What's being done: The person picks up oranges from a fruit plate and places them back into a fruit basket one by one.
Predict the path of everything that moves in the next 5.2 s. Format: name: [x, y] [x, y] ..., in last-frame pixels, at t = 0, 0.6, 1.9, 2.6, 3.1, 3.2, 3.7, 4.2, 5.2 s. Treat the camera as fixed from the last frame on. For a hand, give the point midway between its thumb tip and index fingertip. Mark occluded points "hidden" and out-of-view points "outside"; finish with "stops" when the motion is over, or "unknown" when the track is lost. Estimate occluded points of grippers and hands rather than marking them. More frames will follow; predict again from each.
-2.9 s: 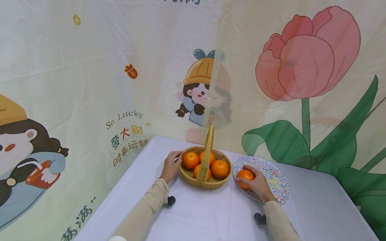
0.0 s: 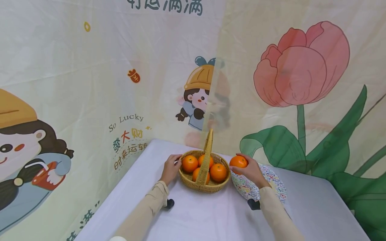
orange: [238, 164] [224, 158] [208, 158] stops
right hand: [233, 161] [218, 156] [202, 157] stops

